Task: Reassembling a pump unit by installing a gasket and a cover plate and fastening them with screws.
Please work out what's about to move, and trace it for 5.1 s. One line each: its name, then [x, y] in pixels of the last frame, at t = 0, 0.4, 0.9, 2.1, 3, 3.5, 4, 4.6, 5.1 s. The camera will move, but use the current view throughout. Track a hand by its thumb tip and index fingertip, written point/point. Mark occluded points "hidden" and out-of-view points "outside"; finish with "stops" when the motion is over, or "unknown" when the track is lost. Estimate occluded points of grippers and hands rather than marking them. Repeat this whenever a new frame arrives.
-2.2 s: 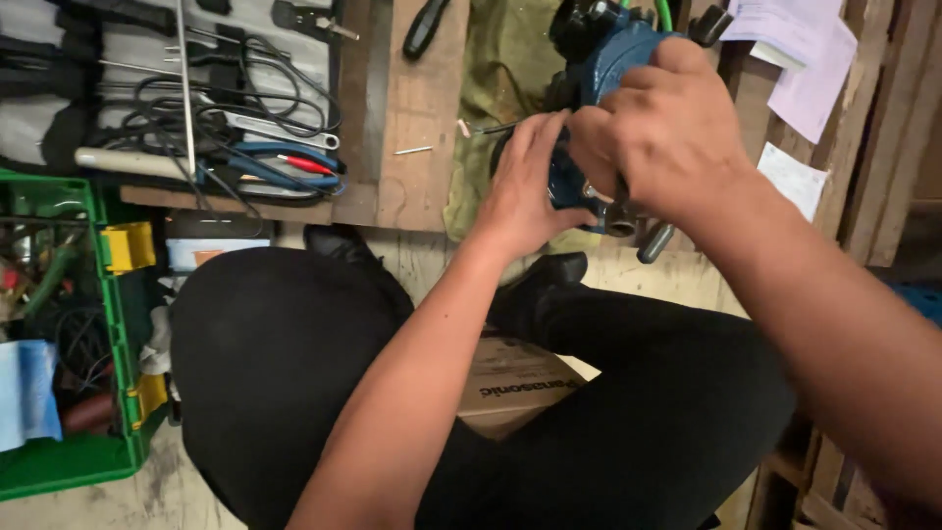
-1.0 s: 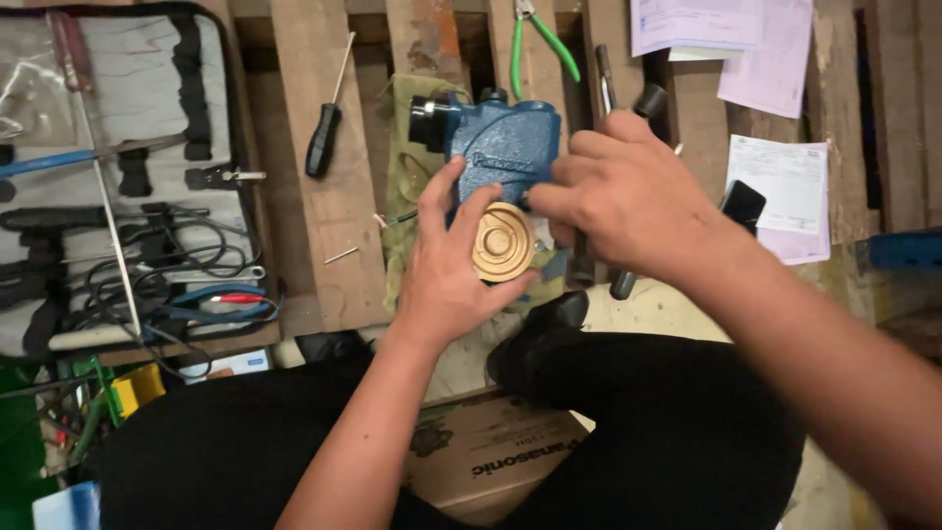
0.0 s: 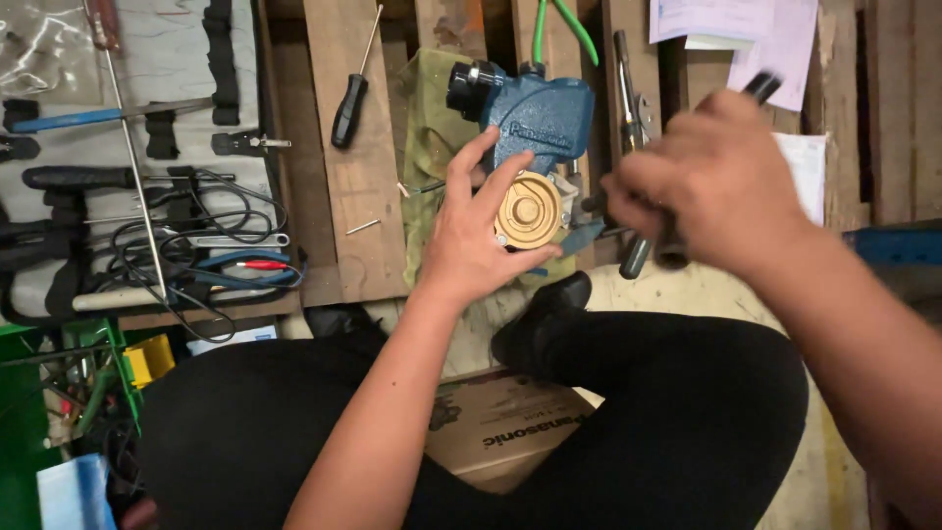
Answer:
black three-way socket wrench: [704, 174] [659, 216] [651, 201] [609, 117] [571, 244] [597, 226] [719, 186] [664, 100] [649, 112]
left hand: [556, 249]/[531, 159] [555, 248]/[524, 153] [560, 236]/[523, 154] [548, 249]/[506, 139] [530, 257]/[516, 141] [541, 264]/[521, 143] [523, 172]/[483, 119] [518, 175]/[507, 147] [525, 175]/[516, 148]
right hand: [632, 169]/[642, 210] [592, 215]/[606, 230] [572, 194]/[602, 218] [556, 138]/[558, 157] [500, 255]/[525, 257] [540, 227]/[569, 237] [707, 184]/[717, 171] [659, 111]/[651, 97] [650, 113]/[653, 96]

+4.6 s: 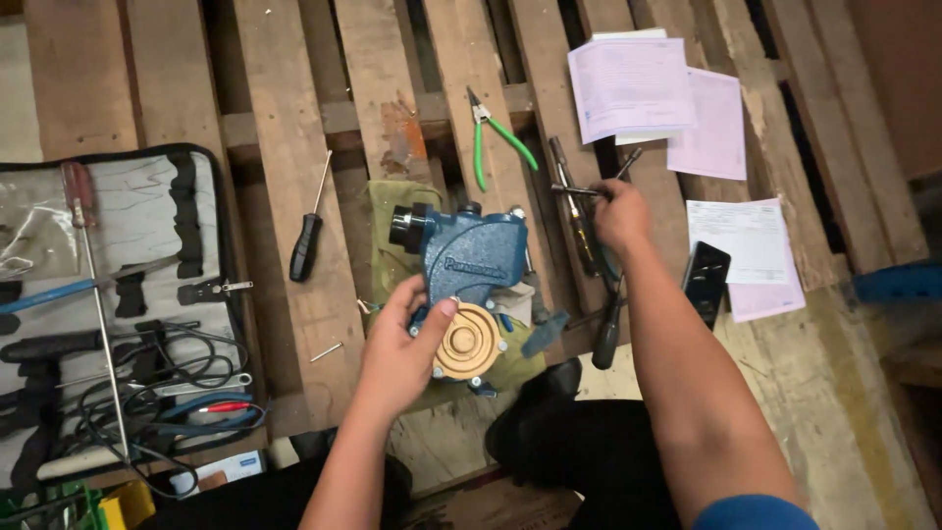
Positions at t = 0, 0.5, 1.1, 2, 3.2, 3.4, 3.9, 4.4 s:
blue Panasonic water pump: [471, 283] [465, 285] [469, 284] [466, 345] [484, 345] [466, 349] [459, 372] [454, 383]
round black perforated fan cover: hidden hidden hidden [404, 286] [424, 291] [396, 299] [406, 329] [408, 349]
left hand: [443, 307]/[435, 278] [447, 310]/[441, 280] [445, 315]/[434, 279] [473, 427]/[475, 396] [421, 272]/[407, 265] [398, 291]/[371, 253] [369, 291]/[375, 265] [356, 286]/[399, 277]
right hand: [602, 201]/[594, 189] [593, 205]/[595, 188] [515, 198]/[513, 232] [530, 331]/[505, 321] [543, 328]/[544, 311] [537, 339]/[529, 314] [520, 340]/[506, 327] [509, 333]/[491, 327]

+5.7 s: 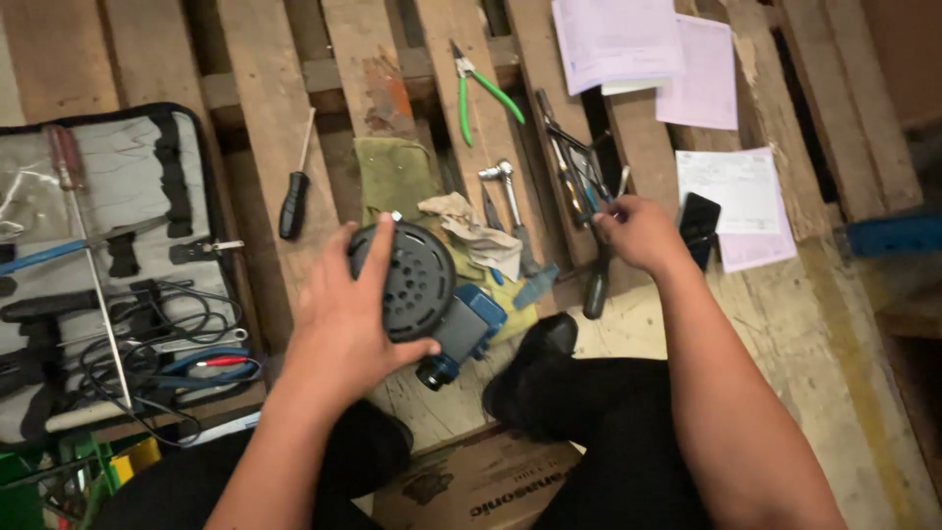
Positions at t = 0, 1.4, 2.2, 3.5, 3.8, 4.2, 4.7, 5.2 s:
blue Panasonic water pump: [446, 317] [431, 335] [438, 346] stops
black-handled screwdriver: [299, 180] [319, 235] [523, 370] [523, 367] [523, 368] [519, 377] [519, 376] [528, 364]
left hand: [438, 354]/[385, 216] [328, 271]/[308, 232] [429, 361]/[342, 236] [423, 347]/[339, 237] stops
right hand: [598, 215]/[599, 222] [507, 264]/[492, 228] [549, 388]/[538, 366] [547, 380]/[532, 370] [548, 379]/[530, 373] [544, 387]/[523, 381] [542, 385]/[525, 391] [538, 388]/[541, 361]

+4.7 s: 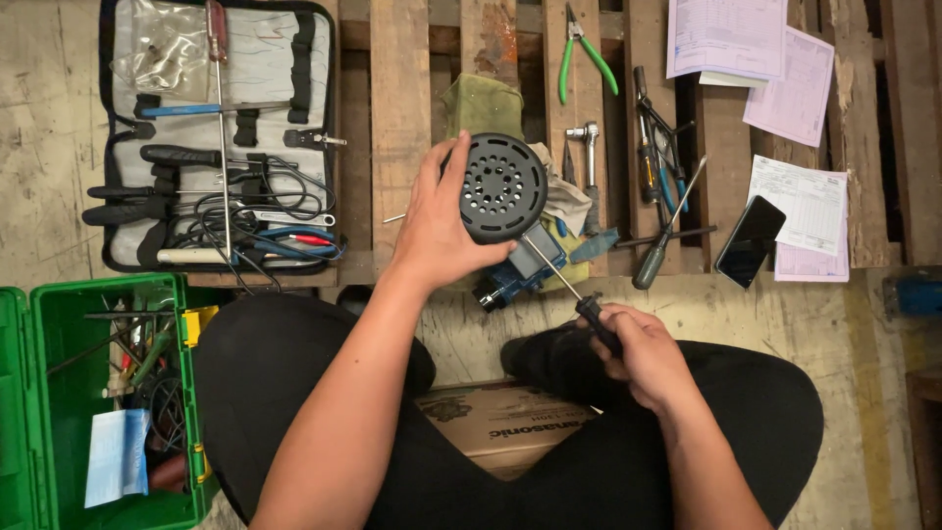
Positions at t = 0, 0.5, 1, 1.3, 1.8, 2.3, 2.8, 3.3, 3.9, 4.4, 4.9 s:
blue Panasonic water pump: [518, 250] [519, 251] [518, 250] [517, 250] [516, 250] [516, 241] [533, 234] [524, 245] [520, 241] [522, 242] [526, 233]
black-handled screwdriver: [583, 302] [594, 292] [587, 298] [578, 305] [583, 301] [706, 125] [580, 53] [548, 85] stops
round black perforated fan cover: [497, 187] [498, 186] [495, 187] [497, 187] [494, 187] [499, 181] [507, 206] [496, 225] [490, 222] [492, 222] [496, 211]
left hand: [509, 252]/[466, 133] [511, 251]/[465, 132] [506, 252]/[463, 135] [508, 252]/[464, 135] [508, 252]/[462, 136] [532, 240]/[450, 130] [526, 274]/[468, 167] [518, 286]/[452, 185] [511, 281]/[448, 180] [512, 282]/[448, 181] [518, 274]/[456, 170]
right hand: [600, 315]/[582, 319] [596, 317]/[604, 295] [590, 324]/[605, 302] [588, 327]/[594, 317] [588, 326]/[604, 302] [745, 164]/[795, 115] outside/[596, 3] outside [573, 4]/outside [558, 2]/outside [586, 5]/[574, 14]

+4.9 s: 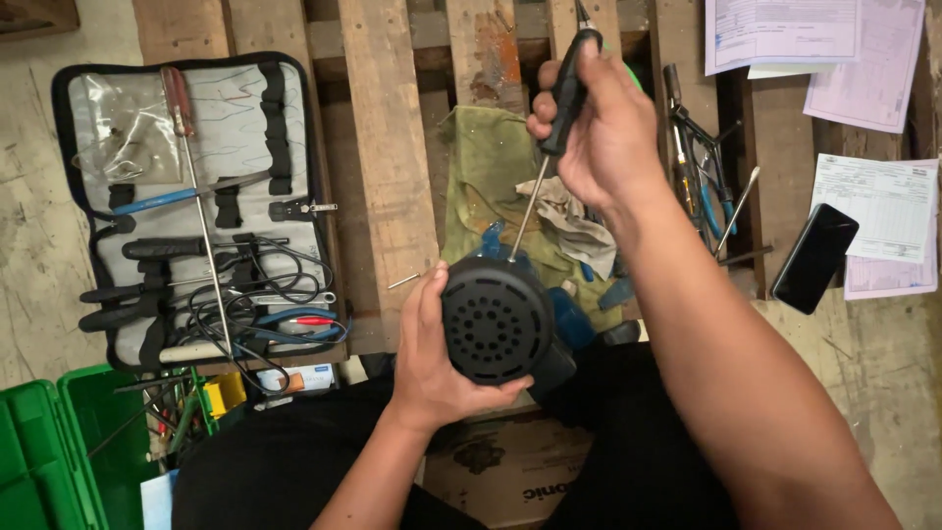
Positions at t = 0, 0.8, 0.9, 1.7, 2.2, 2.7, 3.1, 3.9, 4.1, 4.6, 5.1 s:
blue Panasonic water pump: [533, 339] [555, 338] [556, 338] [529, 348] [515, 344] [528, 338] stops
black-handled screwdriver: [551, 149] [591, 130] [593, 127] [533, 168] [281, 282] [296, 297] [301, 295] [328, 290] [312, 298] [307, 334] [313, 347]
round black perforated fan cover: [495, 319] [536, 301] [537, 298] [517, 305] [488, 322] [507, 325] [505, 326] [506, 336] [504, 337] [506, 332] [510, 331]
left hand: [528, 378]/[443, 273] [555, 365]/[488, 246] [557, 363]/[495, 246] [544, 375]/[470, 250] [541, 362]/[458, 255] [553, 366]/[479, 253] [555, 366]/[480, 253] [549, 368]/[492, 267] [549, 371]/[496, 270] [551, 367]/[492, 258] [549, 364]/[499, 263]
right hand: [586, 51]/[572, 58] [641, 50]/[586, 60] [634, 41]/[600, 64] [516, 65]/outside [208, 265]/[193, 236] [239, 297]/[233, 279] [242, 290]/[234, 272] [289, 308]/[259, 269] [280, 322]/[250, 286] [260, 357]/[252, 338] [228, 349]/[267, 353]

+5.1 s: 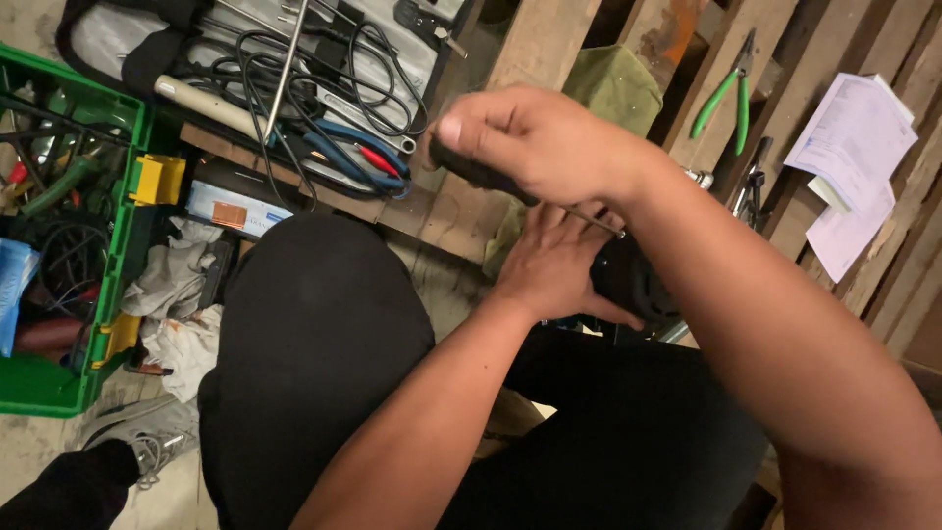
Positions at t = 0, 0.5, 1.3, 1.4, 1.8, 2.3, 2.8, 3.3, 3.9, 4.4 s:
blue Panasonic water pump: [615, 297] [633, 303] [718, 319] [716, 305] [683, 288] [682, 287] [684, 293] [676, 286] stops
black-handled screwdriver: [520, 188] [782, 130] [818, 353] [900, 376] [881, 357] [763, 278] [707, 273] outside outside outside
round black perforated fan cover: [643, 280] [676, 262] [794, 263] outside outside [800, 235] [725, 242] stops
left hand: [635, 325]/[628, 215] [634, 336]/[656, 191] [717, 364]/[795, 191] [697, 347]/[775, 190] [660, 323]/[721, 217] [657, 324]/[717, 215] [665, 337]/[720, 219] [655, 322]/[723, 211] [656, 324]/[709, 200] [656, 321]/[711, 210]
right hand: [442, 130]/[427, 164] [786, 41]/[806, 65] [865, 296]/[871, 262] outside outside [733, 280]/[751, 256] [685, 284]/[694, 261] outside outside [933, 351]/outside

